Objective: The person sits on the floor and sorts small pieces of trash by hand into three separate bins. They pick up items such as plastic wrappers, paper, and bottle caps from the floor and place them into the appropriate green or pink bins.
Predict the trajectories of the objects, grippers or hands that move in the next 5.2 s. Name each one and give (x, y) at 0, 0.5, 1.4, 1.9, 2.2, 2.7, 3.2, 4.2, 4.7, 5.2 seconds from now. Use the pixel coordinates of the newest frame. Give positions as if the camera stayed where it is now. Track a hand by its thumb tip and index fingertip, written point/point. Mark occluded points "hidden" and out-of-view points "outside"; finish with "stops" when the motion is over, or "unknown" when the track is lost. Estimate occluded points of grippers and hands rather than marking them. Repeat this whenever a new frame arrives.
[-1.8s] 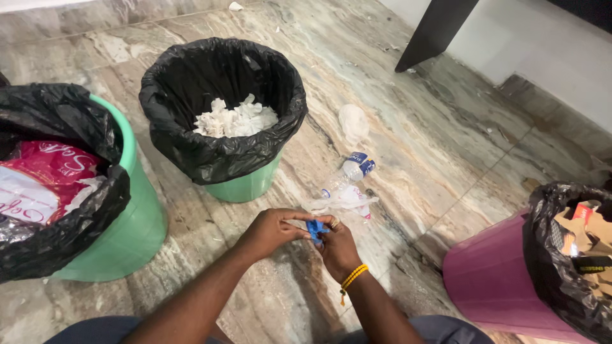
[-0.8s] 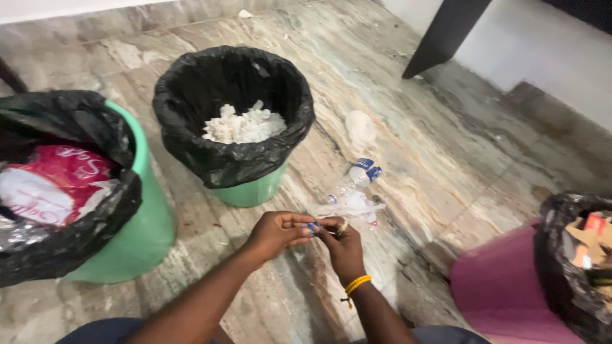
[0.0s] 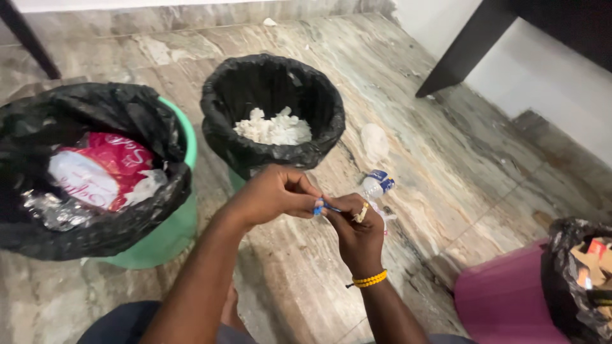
blue plastic wrapper: (320, 205) (222, 148) (142, 161) stops
thin translucent plastic film: (357, 216) (357, 216) (357, 216) (357, 216) (340, 221) (335, 215) (328, 212) (328, 211) (342, 219) (340, 218)
left hand: (315, 203)/(315, 202) (189, 160)/(198, 139) (234, 133)/(250, 121) (316, 246)/(320, 234) (303, 243)/(306, 234) (319, 230)/(314, 197) (309, 208)/(311, 206) (315, 212)/(317, 206) (323, 229)/(338, 218) (332, 225)/(335, 218)
right hand: (325, 211)/(327, 204) (217, 155)/(219, 147) (305, 165)/(288, 153) (345, 244)/(336, 228) (338, 240)/(336, 233) (342, 223)/(343, 215) (321, 235)/(326, 216) (337, 215)/(326, 204) (342, 222)/(344, 208) (342, 221)/(340, 218)

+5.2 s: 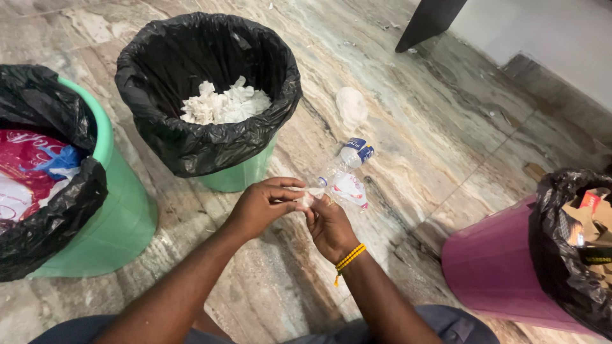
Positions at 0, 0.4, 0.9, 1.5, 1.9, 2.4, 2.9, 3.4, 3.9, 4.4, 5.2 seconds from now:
thin translucent plastic film: (306, 198) (293, 198) (301, 196) (300, 197) (289, 196) (302, 193) (164, 150) outside hidden hidden hidden
left hand: (298, 206)/(302, 197) (288, 191)/(291, 187) (295, 195)/(296, 200) (295, 201)/(298, 197) (285, 194)/(285, 195) (297, 201)/(304, 191) (222, 141)/(229, 140) outside (4, 132)/(35, 128) (292, 195)/(292, 182) (268, 226)/(264, 236)
right hand: (313, 199)/(311, 196) (308, 196)/(300, 194) (303, 203)/(304, 192) (305, 198)/(305, 196) (297, 206)/(294, 201) (313, 190)/(309, 187) (248, 156)/(243, 146) outside (13, 160)/outside (316, 202)/(302, 190) (331, 218)/(332, 216)

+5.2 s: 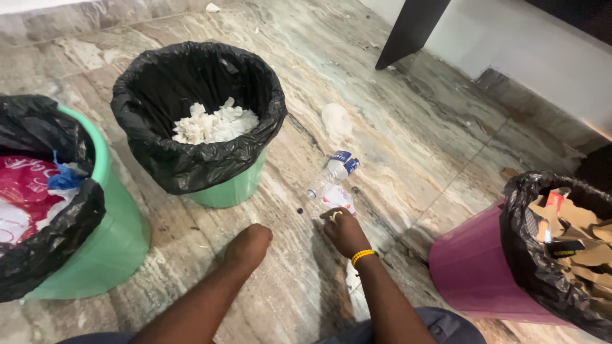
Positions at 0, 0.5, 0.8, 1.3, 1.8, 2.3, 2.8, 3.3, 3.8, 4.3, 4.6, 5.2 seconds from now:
small black cap: (299, 210) (299, 210) (299, 210) (299, 210) (299, 210) (299, 210) (299, 210) (299, 210) (290, 233) (281, 255) (277, 249) (270, 237)
tiny tan cardboard scraps: hidden hidden hidden hidden (299, 225) (307, 225) (303, 231) (320, 214) (313, 223) (305, 231) (309, 229) (307, 221)
left hand: (266, 237)/(261, 246) (269, 245)/(266, 240) (275, 236)/(271, 242) (274, 241)/(273, 240) (293, 222)/(296, 230) (286, 222)/(290, 222) (190, 234)/(187, 225) (228, 233)/(224, 239) (264, 241)/(261, 241) (284, 268)/(287, 246) (279, 248)/(280, 243) (302, 224)/(303, 217)
right hand: (325, 225)/(326, 223) (324, 226)/(324, 223) (326, 224)/(323, 216) (324, 228)/(322, 221) (299, 230)/(298, 219) (309, 227)/(310, 225) (304, 231)/(305, 230) (321, 219)/(320, 217) (299, 235)/(299, 230) (308, 234)/(306, 230) (312, 232)/(311, 228) (315, 221)/(312, 218)

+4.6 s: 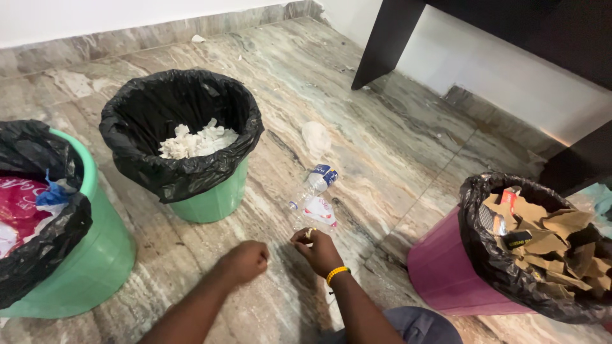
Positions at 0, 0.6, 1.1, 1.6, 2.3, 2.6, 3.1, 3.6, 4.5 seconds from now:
clear plastic bottle with blue label: (317, 182) (317, 182) (317, 182) (317, 182) (317, 182) (317, 182) (317, 182) (318, 177) (351, 199)
small black cap: (262, 262) (256, 252) (251, 245) stops
tiny tan cardboard scraps: (293, 242) (289, 233) (331, 224) (539, 240) (499, 209) hidden hidden hidden hidden
left hand: (264, 262)/(265, 258) (283, 235)/(285, 229) (329, 224)/(328, 222) (524, 243)/(523, 231) (484, 223)/(495, 210) (397, 209)/(404, 198) (257, 218)/(263, 213) (265, 232)/(269, 226) (261, 227)/(267, 221)
right hand: (295, 245)/(294, 241) (297, 233)/(294, 231) (340, 227)/(337, 220) (540, 251)/(549, 245) (509, 221)/(505, 207) (415, 211)/(409, 199) (317, 220)/(318, 208) (315, 197)/(301, 181) (319, 171)/(316, 161)

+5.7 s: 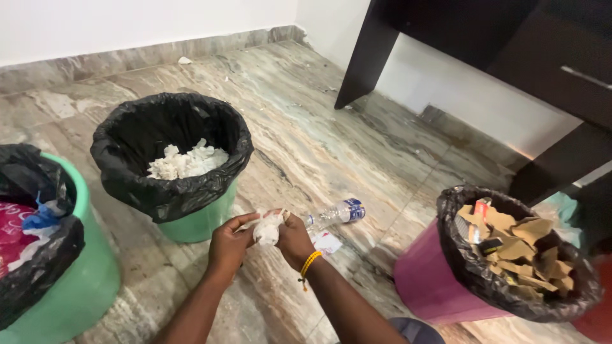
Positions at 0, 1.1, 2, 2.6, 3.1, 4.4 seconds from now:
crumpled white plastic bag: (269, 228) (241, 181) outside (6, 267) (25, 268) (25, 268)
clear wrapper with white and pink label: (327, 242) (327, 242) (327, 242) (327, 242) (327, 242) (307, 248)
left hand: (257, 226)/(260, 215) (238, 198)/(244, 170) outside outside outside (243, 271)/(247, 264)
right hand: (274, 228)/(267, 214) (262, 211)/(252, 183) (10, 249)/(26, 241) (42, 295)/(52, 272) outside (306, 267)/(306, 261)

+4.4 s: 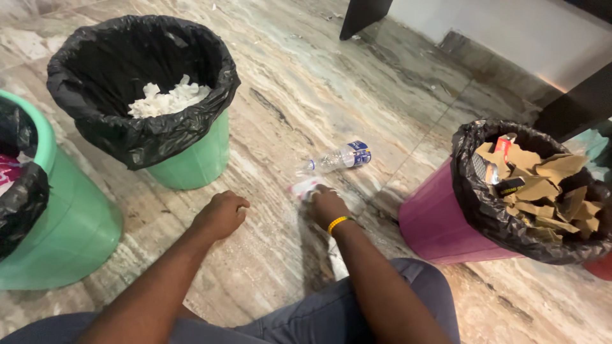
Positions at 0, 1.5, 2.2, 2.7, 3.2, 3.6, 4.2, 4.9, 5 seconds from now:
clear wrapper with white and pink label: (307, 187) (269, 212) (261, 221) (261, 221) (261, 221) (261, 221) (270, 210) (275, 204) (276, 201)
left hand: (243, 212)/(247, 205) (235, 209)/(235, 203) (257, 169)/(252, 166) outside outside (144, 118)/(147, 107) (259, 228)/(262, 203) (265, 204)/(265, 201) (268, 206)/(272, 197)
right hand: (306, 206)/(306, 199) (287, 221)/(280, 213) (267, 169)/(268, 162) outside outside (158, 150)/(154, 142) (281, 223)/(275, 197) (277, 202)/(276, 200) (281, 197)/(280, 196)

